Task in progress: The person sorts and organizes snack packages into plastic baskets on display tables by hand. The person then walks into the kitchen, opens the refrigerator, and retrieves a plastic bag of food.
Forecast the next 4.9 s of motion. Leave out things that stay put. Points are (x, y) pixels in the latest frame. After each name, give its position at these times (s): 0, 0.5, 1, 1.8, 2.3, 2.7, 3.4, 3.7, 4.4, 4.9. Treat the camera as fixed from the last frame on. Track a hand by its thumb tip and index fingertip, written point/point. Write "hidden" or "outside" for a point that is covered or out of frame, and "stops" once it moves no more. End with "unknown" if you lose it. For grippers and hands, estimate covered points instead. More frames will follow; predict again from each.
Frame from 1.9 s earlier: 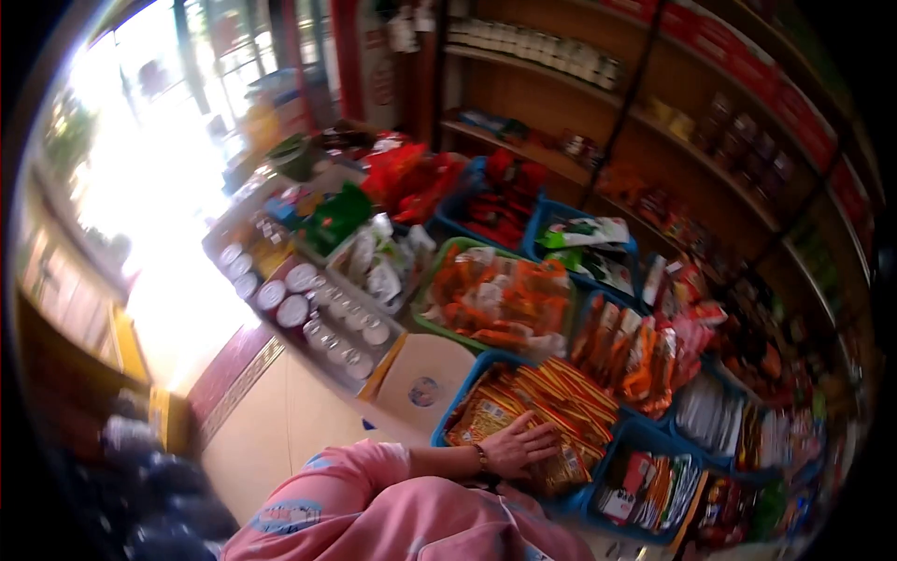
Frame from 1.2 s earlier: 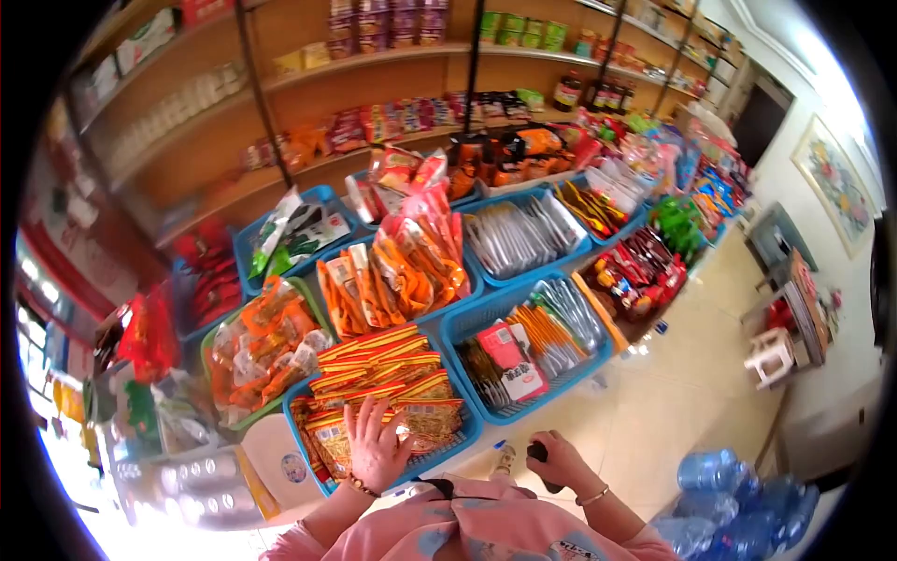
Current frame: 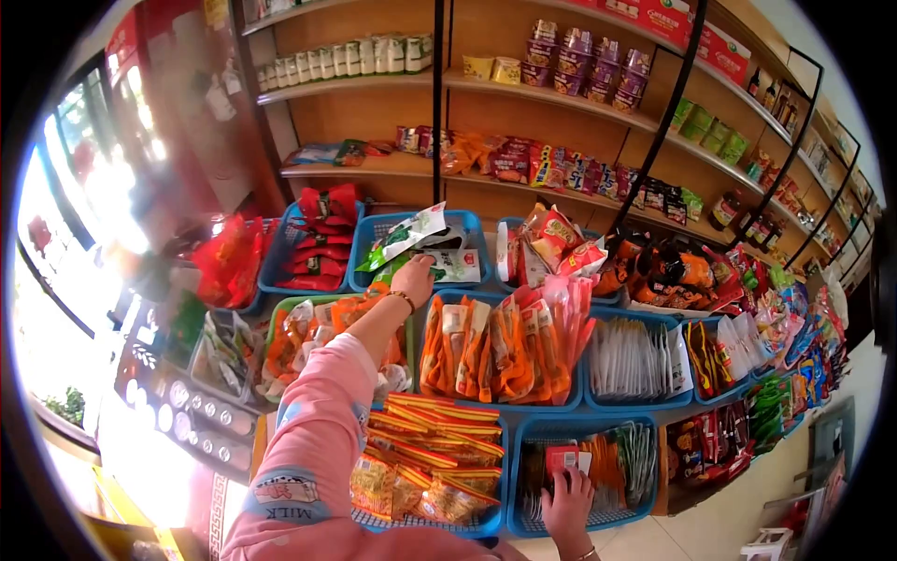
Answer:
red tomato snack pouch: hidden hidden hidden hidden hidden (435, 241) (435, 241) (432, 248) (442, 247) (433, 261)
bunch of white-green seaweed packets: (406, 236) (405, 229) (409, 216) (414, 231) (421, 230) (429, 218) (422, 225) (400, 203) (400, 207) (437, 233)
white-green seaweed packet: (448, 265) (448, 265) (448, 265) (448, 265) (448, 265) (448, 265) (448, 265) (448, 265) (443, 269) (430, 276)
left hand: (431, 278)/(432, 264) (439, 247)/(431, 227) (441, 223)/(437, 222) (431, 271)/(444, 238) (426, 254)/(417, 210) (411, 221)/(408, 215) (409, 238)/(410, 221) (391, 219)/(386, 212) (383, 214)/(380, 207) (415, 241)/(413, 221)
right hand: (545, 494)/(556, 475) (547, 493)/(558, 477) (546, 494)/(559, 477) (542, 479)/(561, 460) (487, 309)/(485, 292) (470, 276)/(468, 277) (455, 228)/(458, 221) (456, 242)/(472, 250) (472, 230)/(473, 232) (474, 249)/(480, 262)

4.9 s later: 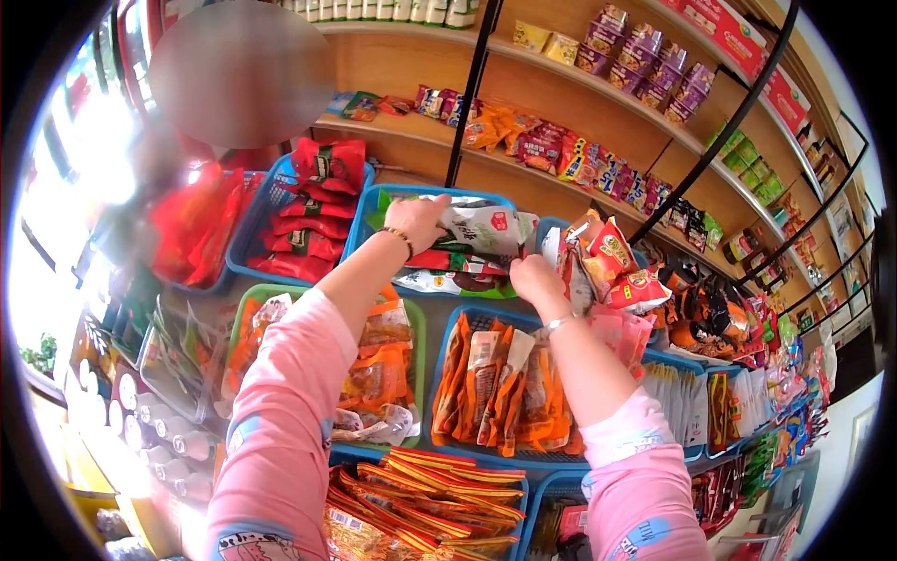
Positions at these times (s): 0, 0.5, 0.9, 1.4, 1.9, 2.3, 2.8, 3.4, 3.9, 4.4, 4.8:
red tomato snack pouch: (460, 262) (599, 321) (677, 437) (635, 527) (657, 547) outside (600, 539) outside outside outside (748, 544)
bunch of white-green seaweed packets: (469, 226) (467, 245) (457, 239) (457, 239) (457, 239) (457, 239) (457, 239) (457, 239) (457, 239) (457, 239) hidden
left hand: (441, 233)/(443, 205) (446, 273)/(455, 231) (436, 302)/(449, 281) (604, 535)/(616, 484) outside outside (605, 551)/(604, 539) outside/(624, 560) outside outside (748, 548)/(746, 545)
right hand: (518, 258)/(520, 273) (650, 315)/(637, 309) (714, 450)/(703, 422) (695, 513)/(686, 491) outside outside outside/(604, 544) outside outside outside outside/(738, 558)

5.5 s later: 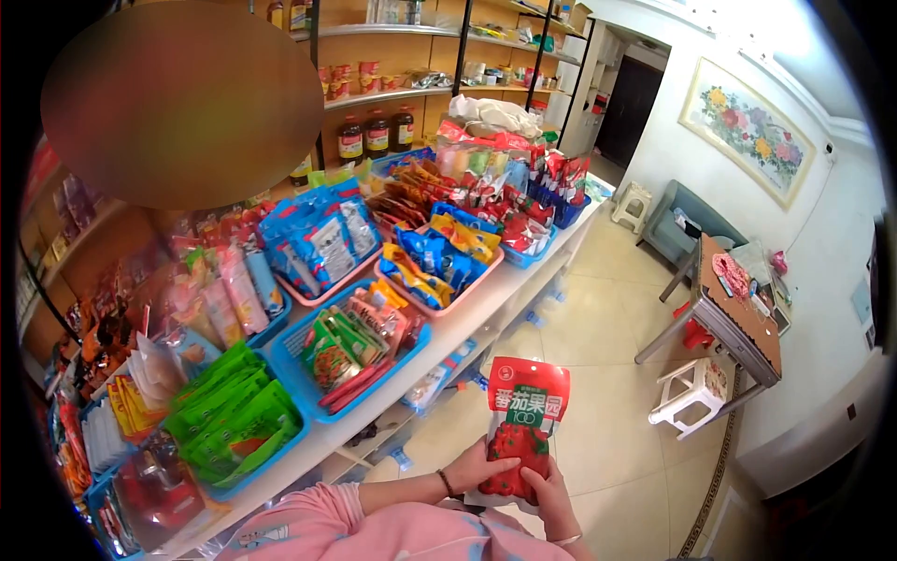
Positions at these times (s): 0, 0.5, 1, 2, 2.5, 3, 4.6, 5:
red tomato snack pouch: (520, 428) (563, 301) (571, 241) (518, 197) (538, 188) (523, 195) hidden (528, 208)
left hand: (516, 459)/(508, 439) (566, 319)/(553, 316) (580, 251)/(564, 245) (532, 205)/(515, 206) (551, 199)/(536, 190) (537, 203)/(520, 192) unknown
right hand: (523, 470)/(528, 452) (572, 328)/(570, 323) (592, 254)/(577, 263) (584, 194)/(591, 196) (579, 195)/(585, 193) (577, 200)/(583, 194) unknown

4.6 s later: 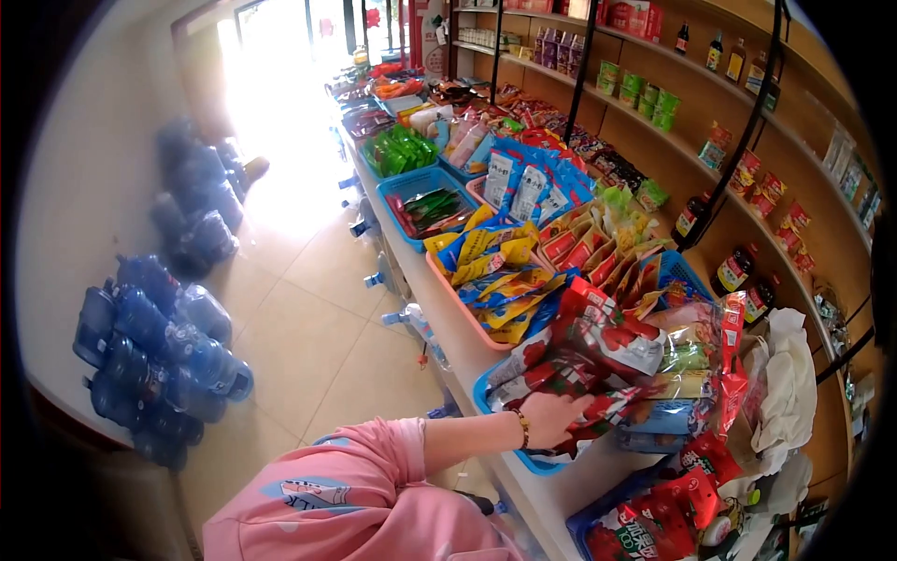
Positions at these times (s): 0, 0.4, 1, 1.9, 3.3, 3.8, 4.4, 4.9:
pink sandwich cake packet: hidden hidden hidden (446, 121) (416, 154) (411, 160) (412, 173) (409, 163)

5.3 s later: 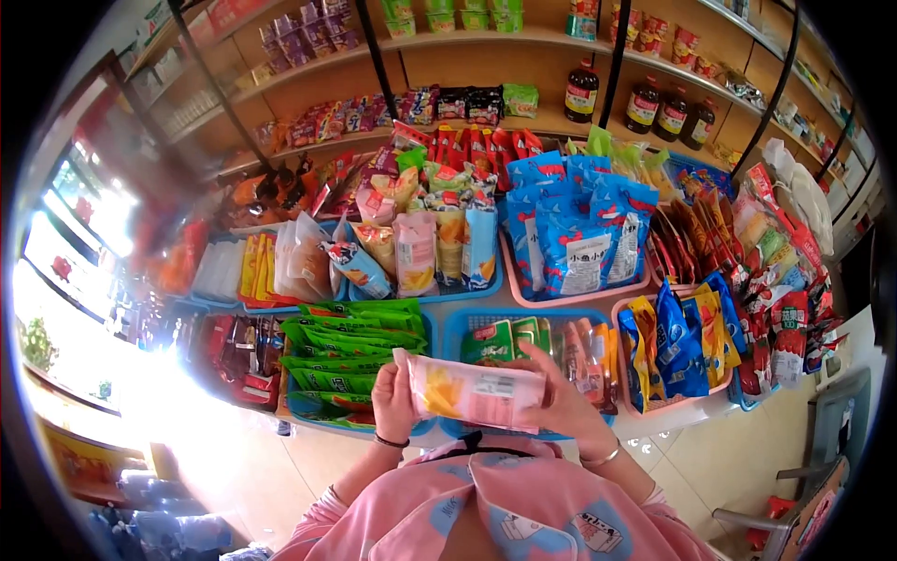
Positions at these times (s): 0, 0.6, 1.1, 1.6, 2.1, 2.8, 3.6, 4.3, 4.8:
pink sandwich cake packet: (474, 393) (510, 380) (515, 372) (491, 389) hidden hidden (470, 414) stops
light blue sandwich cake packet: (479, 245) (479, 245) (470, 247) (458, 321) (458, 365) (454, 367) (512, 340) (512, 356) (504, 342)
yellow sandwich cake packet: (450, 243) (450, 243) (450, 243) (450, 243) (450, 243) (450, 243) (450, 243) (458, 232) (486, 331)
left hand: (401, 365)/(408, 368) (474, 248)/(454, 237) (455, 221)/(445, 223) (390, 288)/(399, 281) (394, 330)/(401, 315) (387, 363)/(392, 357) (459, 342)/(452, 335) (445, 200)/(437, 195) (455, 306)/(461, 294)
right hand: (519, 412)/(521, 346) (541, 398)/(552, 360) (548, 389)/(567, 353) (494, 377)/(511, 322) (493, 416)/(505, 361) (494, 406)/(529, 332) (554, 355)/(563, 321) (550, 376)/(563, 345) (531, 319)/(541, 286)

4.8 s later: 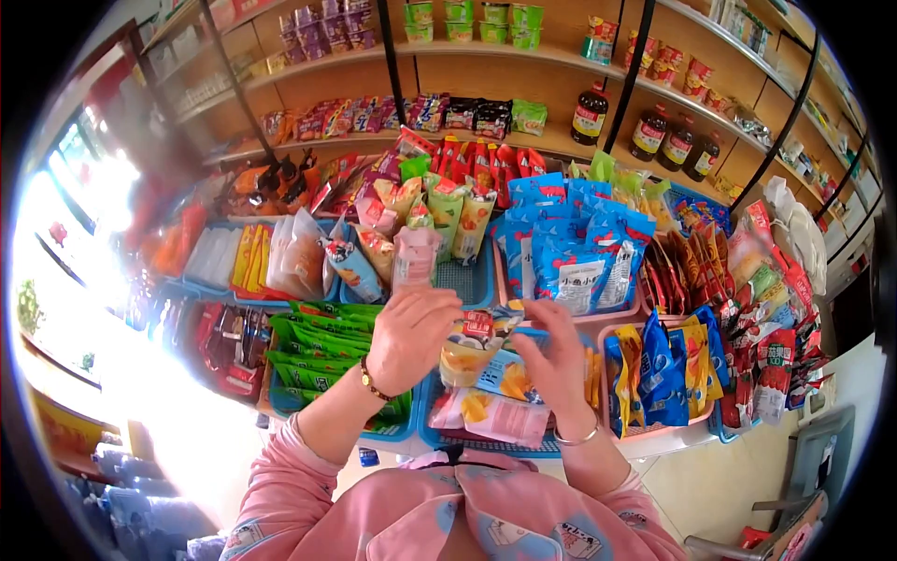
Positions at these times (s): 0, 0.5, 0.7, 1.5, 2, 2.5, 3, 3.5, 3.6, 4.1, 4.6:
yellow sandwich cake packet: (474, 346) (476, 355) (478, 396) (424, 395) (481, 376) (472, 386) (472, 383) hidden hidden hidden hidden
green sandwich cake packet: (444, 215) (444, 215) (444, 215) (444, 215) (444, 215) (444, 215) (414, 187) (459, 373) (456, 383) (448, 408) (434, 409)
left hand: (445, 320)/(452, 309) (432, 355)/(436, 344) (434, 352)/(441, 338) (360, 368)/(363, 373) (412, 355)/(405, 341) (426, 210)/(410, 205) (373, 191)/(372, 184) (401, 348)/(398, 336) (403, 359)/(396, 339) (394, 373)/(394, 361) (385, 370)/(392, 371)
right hand: (519, 339)/(531, 307) (510, 351)/(508, 337) (508, 335)/(502, 325) (475, 430)/(480, 393) (524, 408)/(535, 371) (509, 423)/(532, 376) (530, 420)/(548, 375) (477, 431)/(496, 367) (475, 435)/(493, 372) (478, 466)/(485, 401) (470, 461)/(464, 384)

